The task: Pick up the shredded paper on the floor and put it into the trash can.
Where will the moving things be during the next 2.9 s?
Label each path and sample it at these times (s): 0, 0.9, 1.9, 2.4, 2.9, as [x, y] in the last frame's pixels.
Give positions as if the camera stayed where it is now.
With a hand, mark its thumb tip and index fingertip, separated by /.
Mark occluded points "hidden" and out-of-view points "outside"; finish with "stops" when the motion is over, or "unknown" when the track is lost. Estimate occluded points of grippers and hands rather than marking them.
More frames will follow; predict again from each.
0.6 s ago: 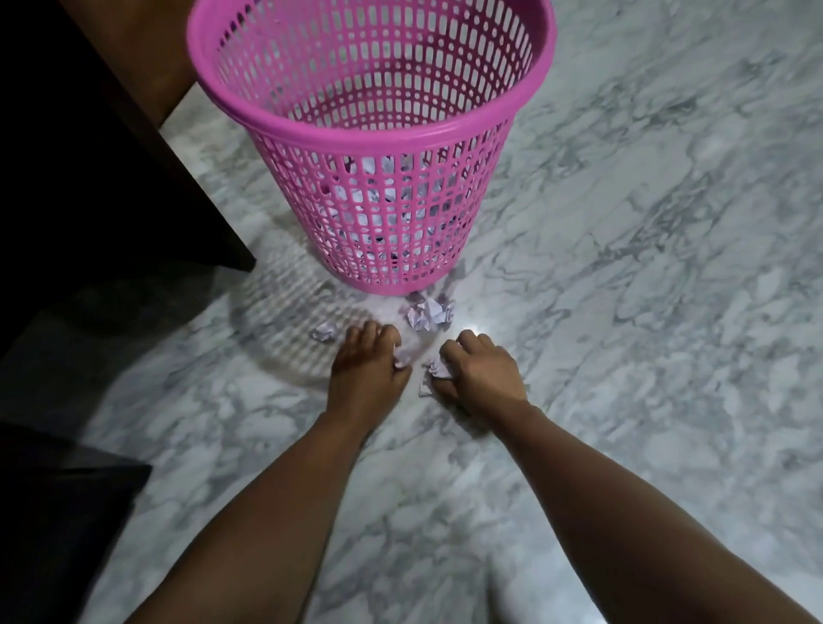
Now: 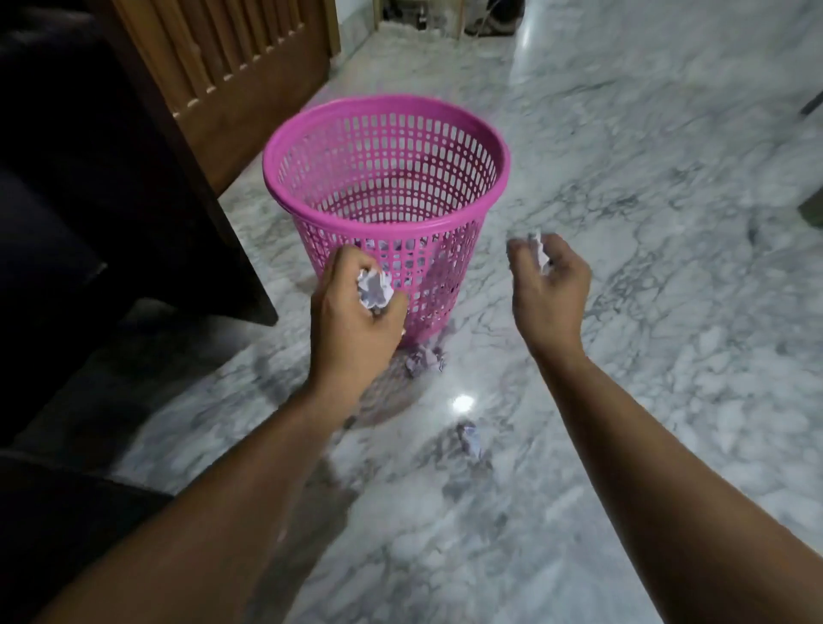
small crumpled paper scrap: hidden hidden [416, 377] [414, 366] [411, 348]
left hand: [389, 295]/[374, 288] [335, 354]/[336, 339] [422, 404]/[428, 376] [402, 427]/[412, 427] [416, 351]/[424, 354]
right hand: [512, 244]/[528, 280] [460, 404]/[463, 384] [437, 382]/[437, 367] [469, 427]/[472, 417] [503, 325]/[496, 344]

